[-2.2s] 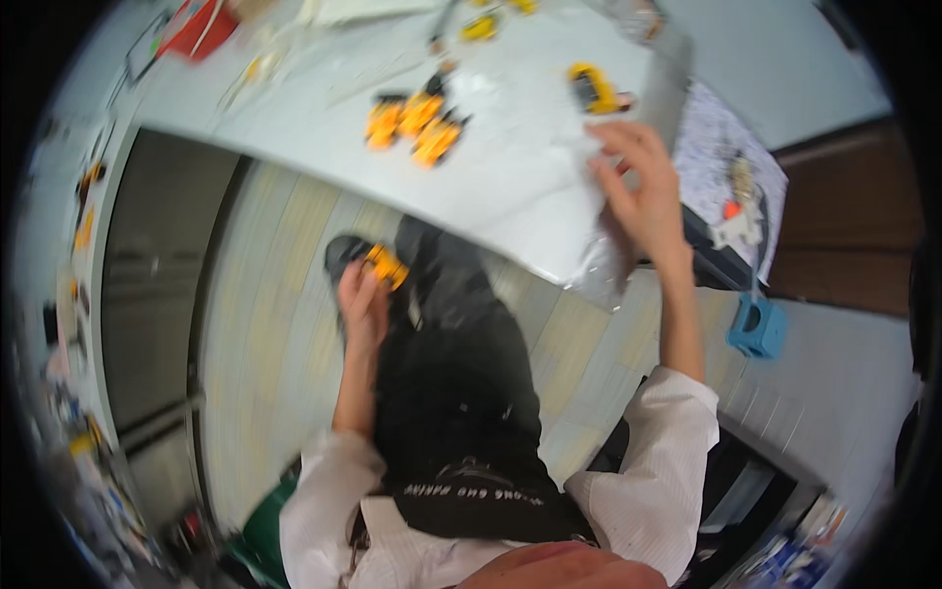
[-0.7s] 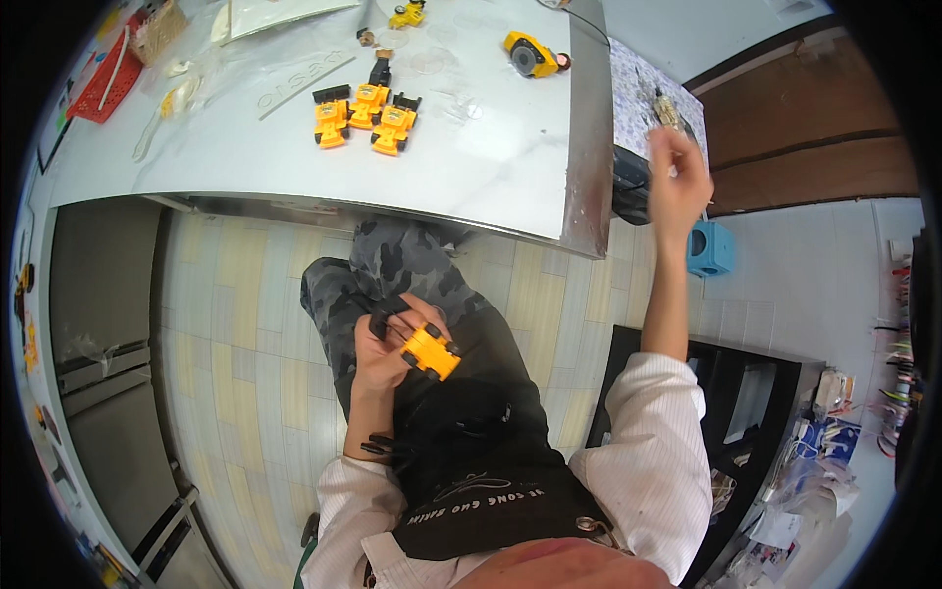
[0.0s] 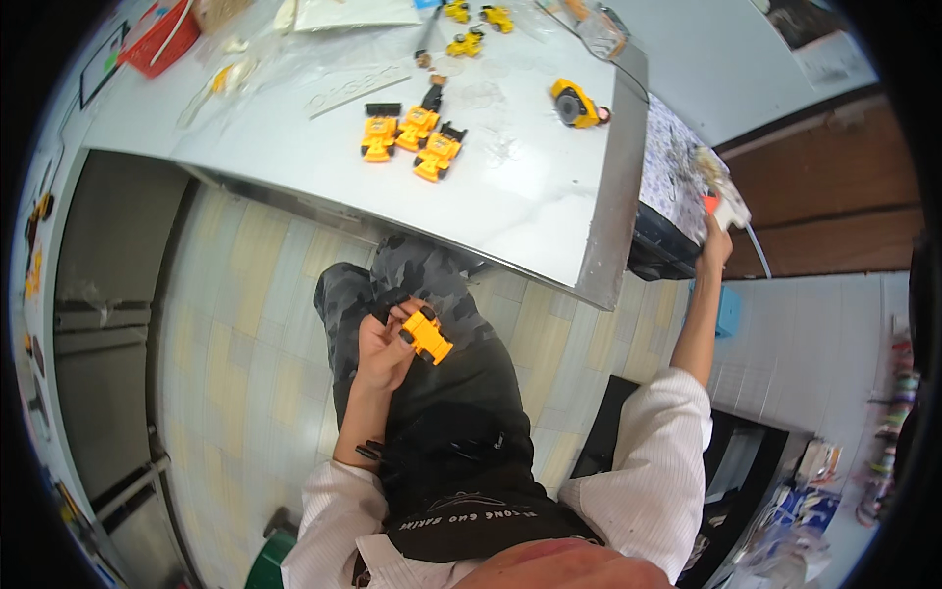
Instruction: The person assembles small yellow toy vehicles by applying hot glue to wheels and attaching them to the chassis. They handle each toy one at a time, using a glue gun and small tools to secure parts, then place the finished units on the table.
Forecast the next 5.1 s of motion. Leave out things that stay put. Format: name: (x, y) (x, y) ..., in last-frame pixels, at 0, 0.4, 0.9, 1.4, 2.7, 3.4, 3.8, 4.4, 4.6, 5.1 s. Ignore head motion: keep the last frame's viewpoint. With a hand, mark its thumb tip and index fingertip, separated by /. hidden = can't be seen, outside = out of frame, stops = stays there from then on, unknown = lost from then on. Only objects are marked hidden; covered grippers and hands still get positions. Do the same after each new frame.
yellow toy loader with black bucket: (422, 333) (423, 318) (392, 321) (392, 328) (385, 332) (382, 335) (384, 339) (378, 322) (384, 317) (389, 326)
white hot glue gun with red trigger: (721, 191) (738, 246) (431, 351) (401, 375) (503, 358) (452, 376) (414, 394) (731, 242) (701, 220) (667, 202)
left hand: (410, 343)/(414, 318) (393, 322)/(413, 291) (368, 329)/(383, 296) (375, 339)/(380, 300) (371, 352)/(379, 307) (374, 358)/(371, 313) (375, 355)/(374, 323) (363, 332)/(367, 295) (367, 330)/(376, 294) (368, 336)/(394, 302)
right hand: (705, 215)/(709, 213) (736, 270)/(737, 232) (610, 365)/(577, 340) (568, 401)/(551, 345) (582, 399)/(592, 294) (561, 391)/(575, 361) (546, 402)/(555, 365) (747, 253)/(731, 239) (714, 223)/(703, 215) (706, 218)/(711, 207)

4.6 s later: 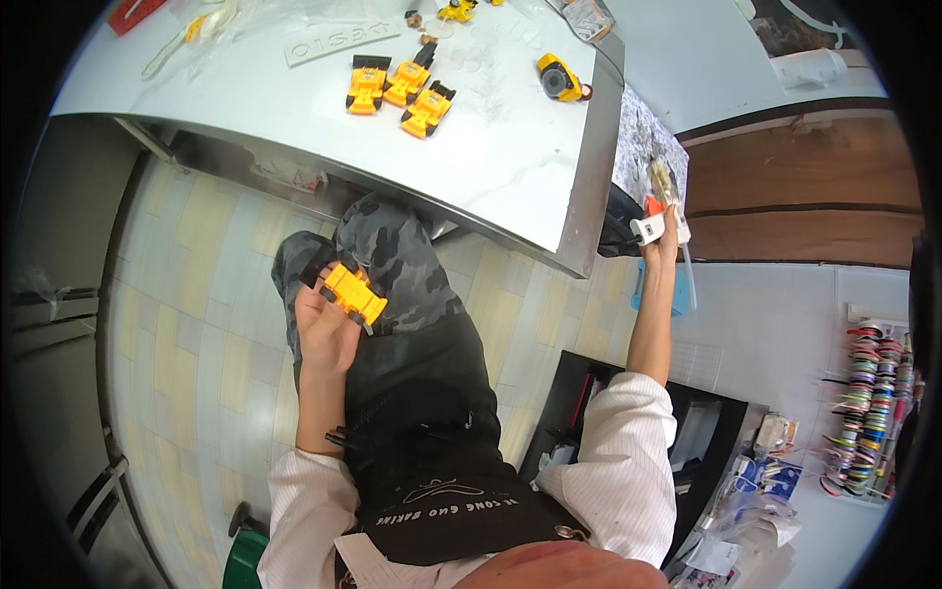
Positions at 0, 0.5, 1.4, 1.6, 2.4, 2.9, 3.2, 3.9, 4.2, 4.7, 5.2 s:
yellow toy loader with black bucket: (350, 292) (347, 305) (374, 322) (389, 319) (355, 299) (345, 299) (335, 300) (340, 311) (342, 310) (341, 304) (343, 299)
white hot glue gun with red trigger: (664, 202) (653, 177) stops
small clear plastic peg: hidden hidden hidden hidden (427, 275) (409, 342) (417, 335) (423, 291) (387, 299) (378, 301) (378, 297)
left hand: (333, 306)/(341, 267) (338, 311)/(365, 274) (376, 323)/(391, 291) (391, 324)/(402, 292) (362, 307)/(358, 273) (358, 309)/(347, 275) (343, 314)/(334, 275) (348, 319)/(340, 290) (352, 321)/(341, 282) (356, 318)/(342, 278) (361, 313)/(344, 276)
right hand: (675, 205)/(663, 198) (671, 199)/(676, 189) (396, 276)/(388, 258) (400, 263)/(394, 249) (433, 277)/(432, 259) (416, 342)/(411, 336) (421, 322)/(421, 320) (436, 284)/(434, 274) (409, 294)/(400, 289) (402, 296)/(390, 290) (397, 293)/(385, 288)

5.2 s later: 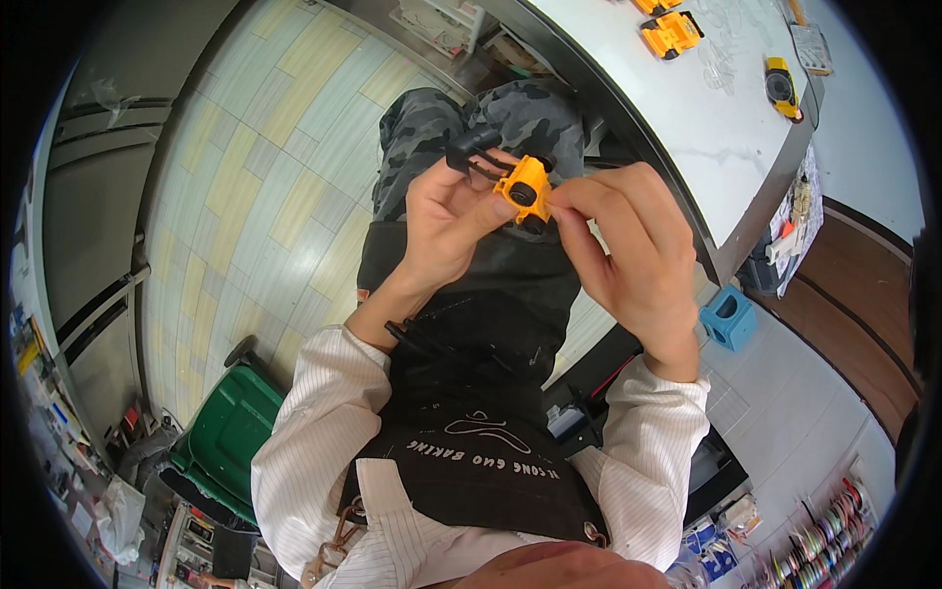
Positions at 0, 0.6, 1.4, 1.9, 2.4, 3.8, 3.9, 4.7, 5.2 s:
yellow toy loader with black bucket: (523, 187) (520, 187) (580, 226) (580, 232) (586, 216) (752, 150) stops
yellow toy forklift with black forks: (671, 34) (671, 34) (671, 34) (671, 34) (671, 34) (671, 34) (671, 34) (579, 188) (554, 188)
small clear plastic peg: (549, 202) (559, 206) (601, 248) (585, 242) (587, 219) hidden hidden hidden hidden
left hand: (510, 207)/(507, 155) (491, 192)/(505, 153) (536, 220)/(549, 180) (542, 237)/(546, 194) (541, 215)/(538, 173) (549, 195)/(558, 191) (552, 195)/(561, 193) (573, 215)/(573, 151) (524, 212)/(549, 151)
right hand: (571, 207)/(569, 197) (617, 220)/(648, 195) (611, 266)/(632, 252) (596, 258)/(611, 247) (604, 235)/(614, 229) (770, 116)/(775, 96) (717, 64)/(698, 26) (572, 210)/(575, 168) (767, 107)/(771, 92)

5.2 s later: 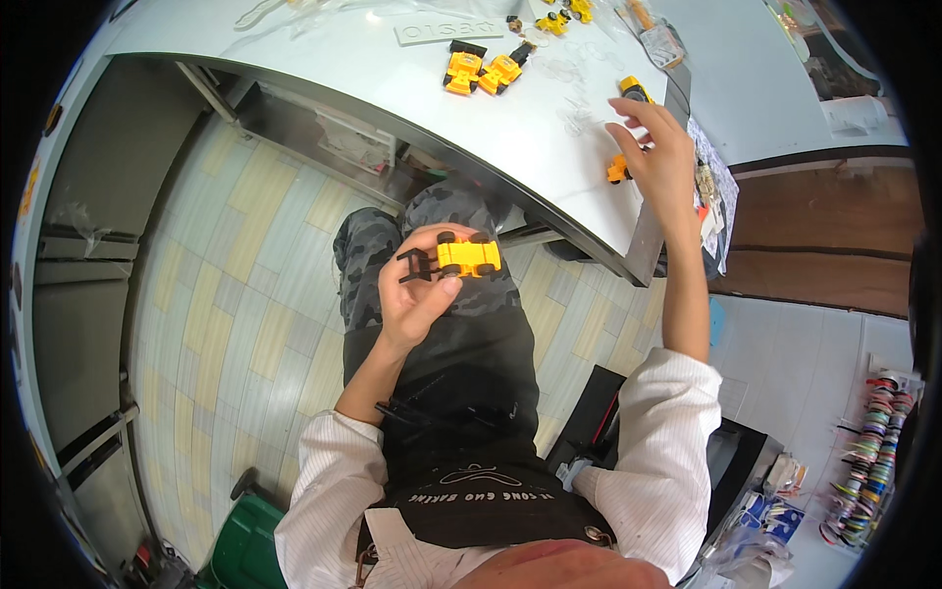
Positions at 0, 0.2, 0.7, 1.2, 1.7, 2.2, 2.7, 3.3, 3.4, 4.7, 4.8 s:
yellow toy forklift with black forks: (462, 256) (464, 265) (473, 273) (507, 317) (519, 301) (533, 296) (492, 263) (448, 273) (447, 275) stops
white hot glue gun with red trigger: (709, 202) (709, 202) (709, 202) (709, 202) (709, 202) (704, 195) (767, 233) (626, 302) (618, 304) (590, 316) (589, 316)
left hand: (453, 283)/(458, 234) (467, 288)/(470, 245) (487, 303)/(480, 255) (513, 344)/(520, 301) (497, 336)/(498, 291) (504, 325)/(504, 287) (474, 282)/(470, 244) (452, 290)/(449, 245) (451, 291)/(450, 246) (455, 299)/(457, 260) (454, 297)/(456, 260)
right hand: (614, 125)/(612, 111) (600, 124)/(596, 114) (623, 210)/(611, 190) (537, 284)/(525, 262) (706, 239)/(712, 237) (693, 214)/(695, 225) (751, 241)/(750, 217) (656, 364)/(631, 301) (649, 368)/(627, 303) (600, 355)/(600, 321) (600, 354)/(598, 321)

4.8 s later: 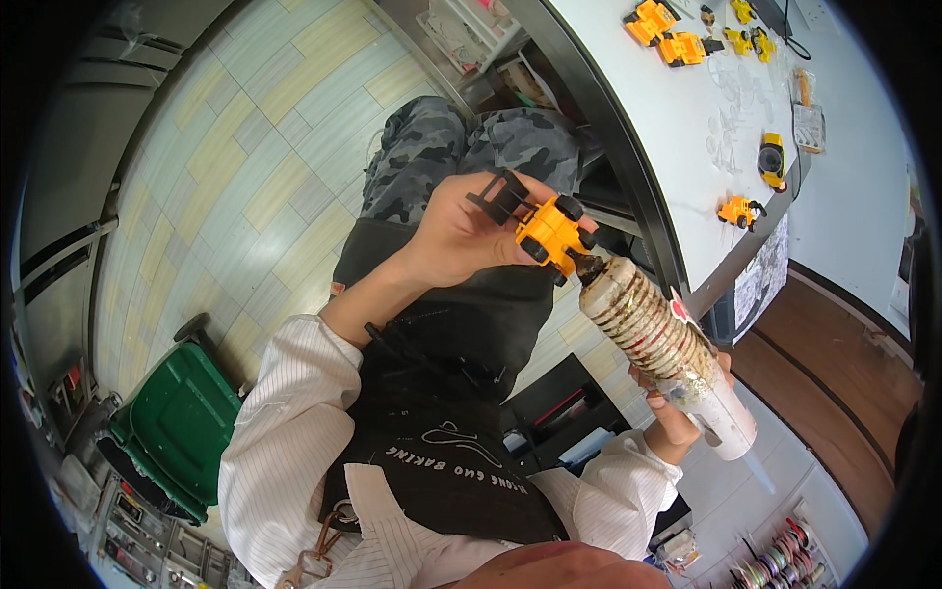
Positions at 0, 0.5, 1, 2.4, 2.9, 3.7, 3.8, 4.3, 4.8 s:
yellow toy forklift with black forks: (548, 230) (547, 229) (548, 231) (532, 212) (547, 236) (523, 227) (522, 229) (518, 267) (512, 242)
white hot glue gun with red trigger: (667, 355) (670, 355) (667, 363) (752, 287) (761, 287) stops
left hand: (535, 250)/(558, 210) (535, 247)/(556, 207) (532, 247)/(554, 204) (517, 229)/(534, 180) (533, 258)/(557, 206) (505, 249)/(529, 198) (509, 253)/(532, 200) (498, 291)/(532, 243) (486, 265)/(524, 216)
right hand: (643, 390)/(655, 354) (652, 391)/(661, 351) (646, 403)/(667, 360) (745, 293)/(743, 288) (616, 298)/(649, 253) (617, 270)/(628, 255) (614, 267)/(626, 253) (568, 227)/(568, 219) (557, 316)/(548, 293)

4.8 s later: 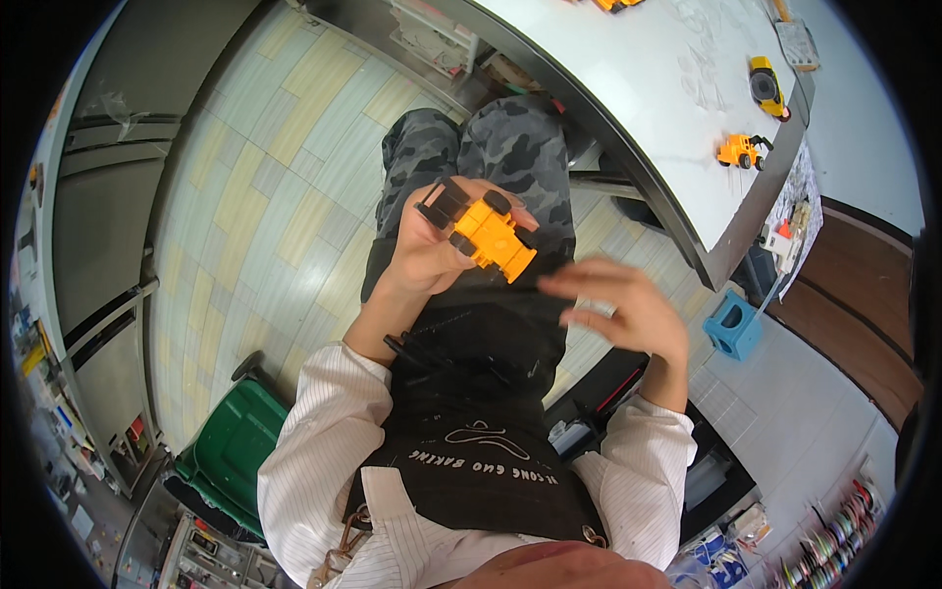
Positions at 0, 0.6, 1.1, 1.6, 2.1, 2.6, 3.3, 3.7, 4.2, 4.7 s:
yellow toy forklift with black forks: (489, 236) (519, 269) (529, 255) (528, 243) (523, 231) (488, 198) (511, 226) stops
small clear plastic peg: hidden hidden (541, 215) (609, 188) (629, 214) (605, 220) (564, 230) (547, 233) (539, 236) (538, 233)
left hand: (466, 263)/(498, 208) (493, 280)/(523, 237) (507, 270)/(534, 228) (511, 262)/(530, 215) (516, 254)/(528, 206) (473, 221)/(483, 170) (506, 250)/(508, 200) stops
right hand: (571, 299)/(556, 278) (562, 256)/(545, 222) (555, 225)/(550, 215) (625, 194)/(615, 178) (648, 215)/(637, 200) (666, 258)/(673, 227) (579, 240)/(589, 227) (564, 243)/(569, 229) (563, 244)/(563, 229) (562, 242)/(560, 225)

